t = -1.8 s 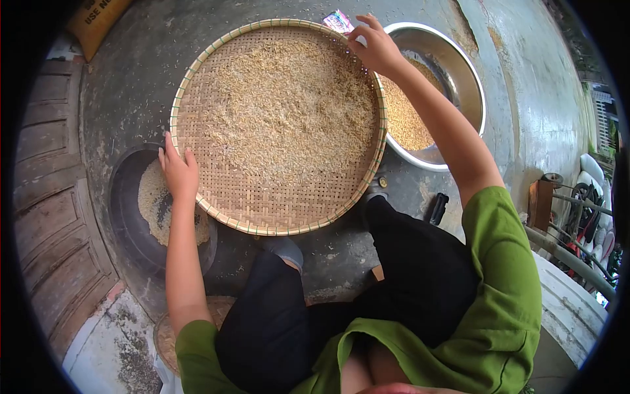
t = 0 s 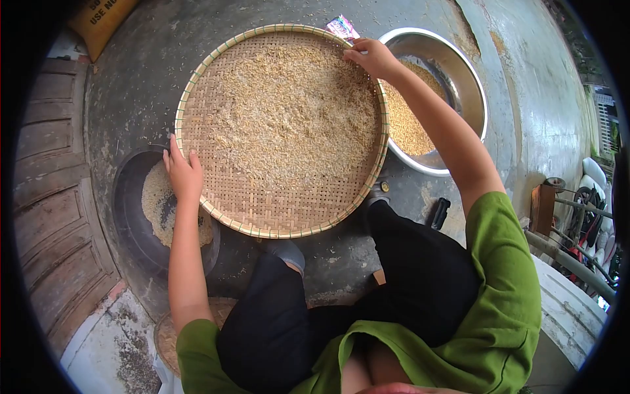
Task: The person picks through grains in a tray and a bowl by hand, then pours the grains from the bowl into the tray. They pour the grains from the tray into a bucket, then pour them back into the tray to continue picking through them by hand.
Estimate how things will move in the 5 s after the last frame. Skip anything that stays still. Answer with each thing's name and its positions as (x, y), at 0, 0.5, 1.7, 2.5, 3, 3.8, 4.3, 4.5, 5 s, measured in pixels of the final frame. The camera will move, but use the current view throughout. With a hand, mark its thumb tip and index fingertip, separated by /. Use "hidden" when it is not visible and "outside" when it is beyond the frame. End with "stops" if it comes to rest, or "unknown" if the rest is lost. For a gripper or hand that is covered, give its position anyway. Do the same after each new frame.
right hand: (344, 54)/(350, 56) (385, 65)/(388, 58) (342, 56)/(341, 55) (412, 88)/(410, 89) (394, 73)/(395, 64) (342, 61)/(343, 57) (367, 61)/(370, 67) (369, 65)/(373, 68) (349, 79)/(351, 74)

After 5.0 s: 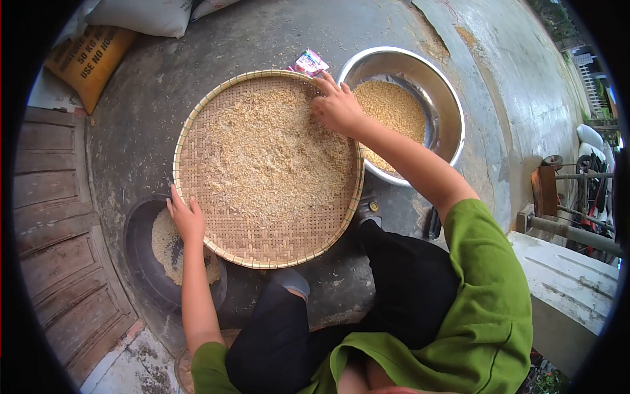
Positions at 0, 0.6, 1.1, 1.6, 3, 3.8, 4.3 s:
stainless steel bowl: (403, 115) (403, 115) (403, 115) (406, 118) (509, 268) (516, 282) (522, 269)
right hand: (318, 113)/(320, 108) (382, 117)/(386, 108) (430, 133)/(440, 118) (435, 167)/(433, 166) (487, 321)/(496, 308) (496, 332)/(501, 320) (511, 314)/(502, 308)

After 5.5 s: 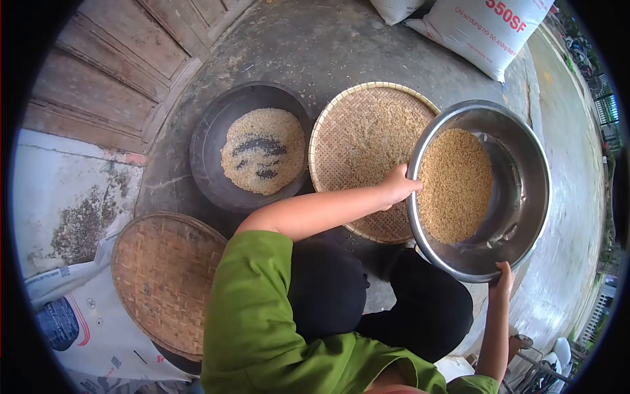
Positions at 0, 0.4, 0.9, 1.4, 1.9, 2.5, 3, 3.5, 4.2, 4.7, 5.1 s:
stainless steel bowl: (479, 191) (440, 145) (256, 84) (228, 96) (216, 127) (276, 120) (354, 102) (415, 84) (396, 85) (214, 77) (139, 126)
large brown woven bamboo tray: (169, 286) (169, 286) (169, 286) (169, 286) (169, 286) (169, 286) (171, 284) (145, 255) (212, 174) (215, 174) (220, 177)
left hand: (424, 187)/(420, 171) (369, 172)/(367, 166) (215, 158)/(209, 147) (199, 167)/(200, 159) (200, 189)/(199, 183) (218, 215)/(198, 206) (228, 249)/(202, 241) (195, 236)/(162, 229) (288, 195)/(276, 165) (299, 198)/(295, 171) (300, 201)/(294, 170)
right hand: (500, 263)/(498, 261) (491, 214)/(490, 208) (459, 180)/(459, 172) (440, 199)/(437, 205) (445, 181)/(454, 174) (359, 154)/(358, 150) (425, 165)/(422, 160) (472, 167)/(468, 162) (463, 158)/(459, 156) (306, 61)/(314, 50) (212, 78)/(197, 64)

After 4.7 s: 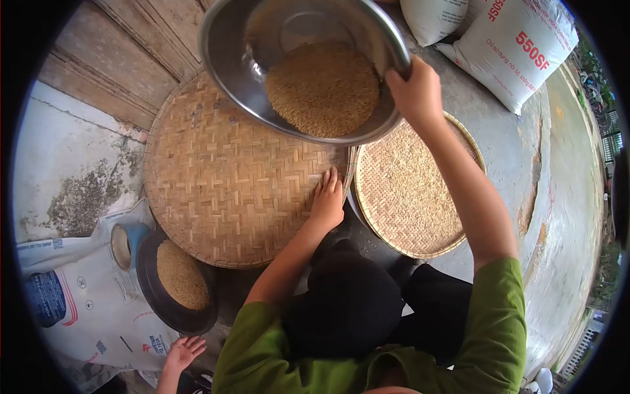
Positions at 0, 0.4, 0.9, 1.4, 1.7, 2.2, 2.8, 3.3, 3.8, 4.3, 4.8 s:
stainless steel bowl: (305, 61) (262, 81) (333, 65) (105, 200) (75, 288) (117, 393) hidden hidden hidden hidden hidden
left hand: (336, 205)/(337, 177) (338, 208)/(337, 176) (303, 164)/(288, 154) (158, 267)/(157, 256) (125, 282)/(122, 254) (114, 269)/(122, 242) (210, 271)/(201, 265) (215, 271)/(200, 262) (195, 282)/(193, 287) (187, 257)/(189, 263) (151, 267)/(162, 262)
right hand: (393, 73)/(399, 64) (309, 61)/(298, 40) (315, 32)/(307, 8) (331, 98)/(347, 43) (443, 125)/(434, 116) (436, 151)/(436, 140) (442, 184)/(442, 177) (440, 187)/(440, 181) (453, 196)/(452, 190) (445, 198)/(444, 192) (448, 202)/(447, 196)

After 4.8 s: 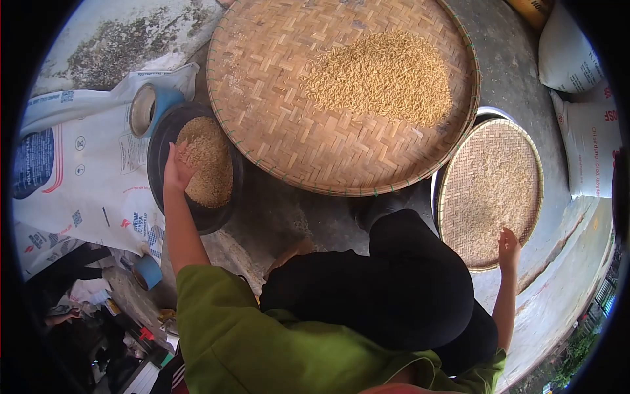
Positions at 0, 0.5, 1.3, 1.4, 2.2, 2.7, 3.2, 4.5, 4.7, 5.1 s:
left hand: (173, 144)/(188, 142) (189, 171)/(193, 178) (179, 156)/(199, 150) (169, 158)/(195, 149) (200, 173)/(200, 171) (206, 167)/(203, 168) (228, 154)/(225, 161) (244, 179)/(225, 165) (252, 163)/(252, 163) (249, 132)/(255, 132)
right hand: (504, 234)/(504, 229) (515, 254)/(516, 249) (518, 284)/(518, 283) (521, 285)/(520, 284) (522, 275)/(522, 271) (514, 222)/(517, 207) (466, 116)/(478, 108) (465, 121)/(478, 118) stops

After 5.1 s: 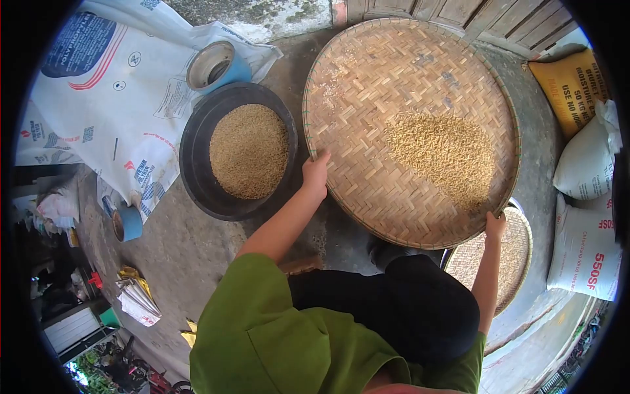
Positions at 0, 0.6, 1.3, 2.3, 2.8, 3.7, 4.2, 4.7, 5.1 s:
large brown woven bamboo tray: (411, 133) (414, 127) (422, 113) (435, 108) (431, 111) (421, 153) (420, 152) (422, 159) (421, 164)
left hand: (328, 150)/(328, 151) (323, 160)/(323, 156) (295, 182)/(314, 162) (297, 183)/(318, 167) (278, 162)/(292, 149) (297, 151)/(273, 140) (346, 244)/(343, 235) (326, 220)/(329, 213) (320, 184)/(309, 171)
right hand: (490, 213)/(498, 211) (501, 203)/(500, 203) (514, 206)/(515, 202) (535, 245)/(541, 232) (532, 254)/(543, 238) (532, 242)/(544, 230) (535, 224)/(544, 213) (534, 240)/(549, 223) (530, 248)/(549, 232)

